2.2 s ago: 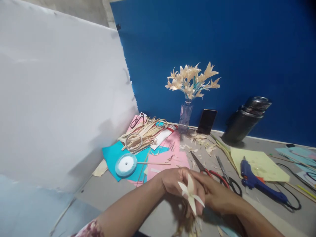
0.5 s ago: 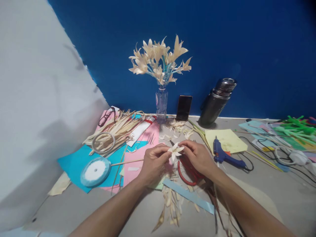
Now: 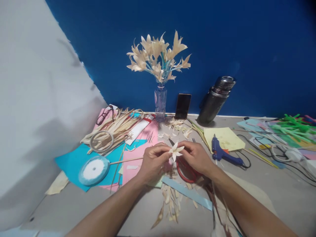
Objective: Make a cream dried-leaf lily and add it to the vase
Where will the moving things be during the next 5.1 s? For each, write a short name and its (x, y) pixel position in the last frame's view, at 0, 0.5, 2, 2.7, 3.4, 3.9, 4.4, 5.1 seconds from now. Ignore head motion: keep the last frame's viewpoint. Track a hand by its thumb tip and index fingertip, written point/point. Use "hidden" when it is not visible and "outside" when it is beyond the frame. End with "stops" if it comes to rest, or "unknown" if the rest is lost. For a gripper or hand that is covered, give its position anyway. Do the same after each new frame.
cream dried-leaf lily: (176, 151) (166, 139) (182, 184) (181, 184) (163, 166) (167, 168) (163, 164) (175, 172)
left hand: (173, 153)/(174, 155) (167, 145)/(163, 147) (185, 189)/(182, 188) (181, 186)/(179, 187) (166, 172)/(165, 174) (170, 170)/(170, 171) (165, 169)/(165, 171) (180, 180)/(176, 181)
right hand: (179, 150)/(175, 152) (184, 139)/(184, 138) (172, 156)/(161, 171) (177, 148)/(183, 159) (181, 180)/(160, 156) (171, 167)/(172, 165) (176, 149)/(171, 151) (211, 122)/(209, 127)

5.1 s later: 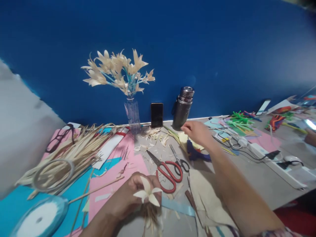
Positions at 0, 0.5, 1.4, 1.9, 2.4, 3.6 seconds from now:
cream dried-leaf lily: (148, 192) (149, 204) (148, 200) (151, 197) (147, 194) hidden
yellow paper sheet: (187, 140) (191, 139) (195, 139) (195, 140) (198, 138) (197, 151)
left hand: (152, 201)/(151, 202) (152, 207)/(150, 212) (152, 208)/(151, 207) (152, 208)/(152, 205) (151, 203)/(149, 200) (140, 165)/(140, 169)

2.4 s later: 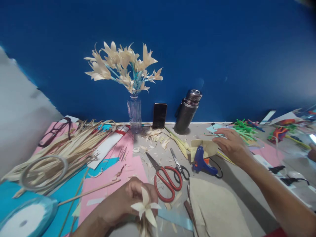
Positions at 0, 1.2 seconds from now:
yellow paper sheet: (203, 146) (205, 163)
left hand: (150, 219)/(148, 213) (140, 172)/(139, 174)
right hand: (216, 141)/(213, 142) (140, 177)/(141, 169)

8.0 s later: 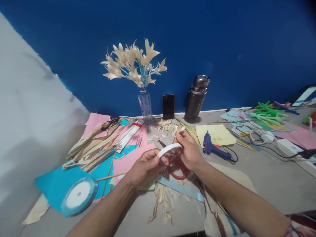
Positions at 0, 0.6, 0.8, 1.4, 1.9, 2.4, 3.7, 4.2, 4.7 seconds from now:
white tape roll: (170, 151) (173, 154) (172, 157) (173, 157) (174, 156) (171, 153) (170, 157) (173, 149) (172, 153)
left hand: (161, 158)/(164, 160) (165, 160)/(168, 165) (169, 162)/(171, 166) (167, 161)/(171, 166) (166, 163)/(170, 165) (164, 161)/(167, 162) (161, 165)/(164, 171) (169, 161)/(170, 159) (160, 150)/(165, 151)
right hand: (176, 131)/(177, 138) (176, 132)/(176, 139) (173, 138)/(175, 142) (177, 134)/(178, 141) (178, 132)/(179, 140) (178, 130)/(178, 138) (176, 134)/(176, 142) (176, 132)/(182, 142) (171, 135)/(175, 140)

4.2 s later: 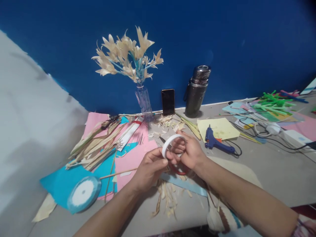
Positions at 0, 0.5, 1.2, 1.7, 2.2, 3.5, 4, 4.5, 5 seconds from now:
cream dried-leaf lily: (179, 130) hidden hidden (177, 134) (171, 141) (170, 143) (168, 143) (171, 140) (177, 129)
white tape roll: (174, 146) (173, 150) (174, 152) (173, 161) (170, 164) (169, 160) (171, 162) (172, 158) (175, 152)
left hand: (169, 159)/(171, 157) (160, 148)/(166, 148) (172, 164)/(177, 168) (171, 167)/(173, 174) (168, 170)/(173, 171) (168, 160)/(167, 165) (166, 164)/(166, 166) (170, 157)/(168, 164) (171, 158)/(168, 161)
right hand: (177, 128)/(183, 139) (171, 132)/(175, 137) (172, 132)/(177, 140) (173, 141)/(175, 144) (173, 145)/(172, 142) (175, 144)/(172, 144) (173, 144)/(170, 145) (176, 141)/(172, 141) (180, 134)/(178, 135)

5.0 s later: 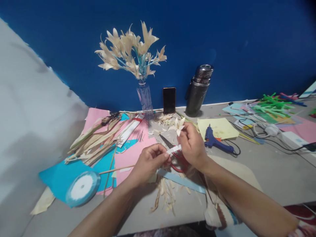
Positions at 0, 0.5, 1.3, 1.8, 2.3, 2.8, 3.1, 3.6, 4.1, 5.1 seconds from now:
cream dried-leaf lily: (178, 126) (183, 121) (179, 128) hidden hidden hidden hidden hidden hidden hidden
white tape roll: (175, 149) (177, 142) (153, 131) (146, 122) (129, 118) (146, 122) (146, 121) (140, 125) (166, 142) (168, 155)
red-handled scissors: (175, 156) (175, 156) (175, 156) (173, 153) (165, 150) (161, 158) (167, 152) (177, 149) (183, 166) (183, 166)
left hand: (172, 155)/(168, 158) (169, 153)/(165, 155) (154, 138)/(151, 142) (143, 139)/(141, 142) (128, 136)/(128, 138) (139, 143)/(138, 144) (142, 146)/(140, 146) (136, 137)/(135, 139) (159, 153)/(155, 155) (159, 154)/(156, 162)
right hand: (180, 131)/(178, 132) (180, 122)/(183, 128) (182, 130)/(181, 131) (181, 160)/(181, 155) (172, 158)/(170, 151) (171, 160)/(169, 162) (165, 156)/(173, 159) (177, 150)/(184, 151) (173, 144)/(167, 134) (166, 149)/(166, 147)

